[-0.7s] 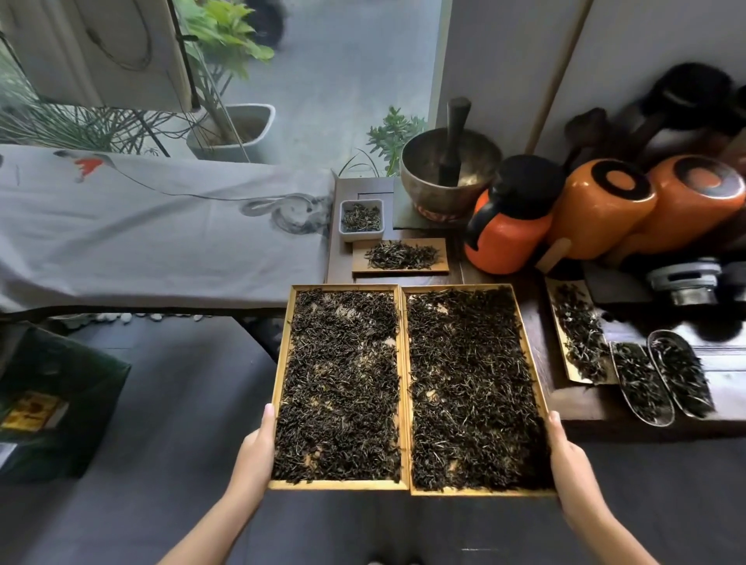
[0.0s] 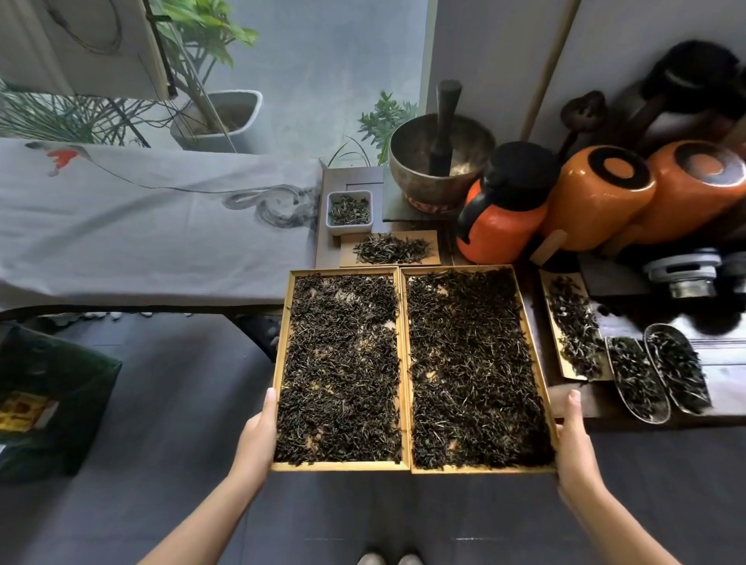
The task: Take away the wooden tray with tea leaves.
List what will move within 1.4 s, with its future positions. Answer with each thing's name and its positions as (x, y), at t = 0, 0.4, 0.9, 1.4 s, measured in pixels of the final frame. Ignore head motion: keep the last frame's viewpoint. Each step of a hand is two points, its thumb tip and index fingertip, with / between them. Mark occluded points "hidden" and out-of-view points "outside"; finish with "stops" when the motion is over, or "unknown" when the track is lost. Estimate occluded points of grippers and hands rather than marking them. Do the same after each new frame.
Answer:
left hand: (269, 387)/(297, 408) (272, 388)/(300, 407) (271, 388)/(298, 404) (267, 384)/(280, 402)
right hand: (574, 390)/(530, 409) (578, 389)/(532, 417) (576, 392)/(543, 418) (581, 409)/(552, 434)

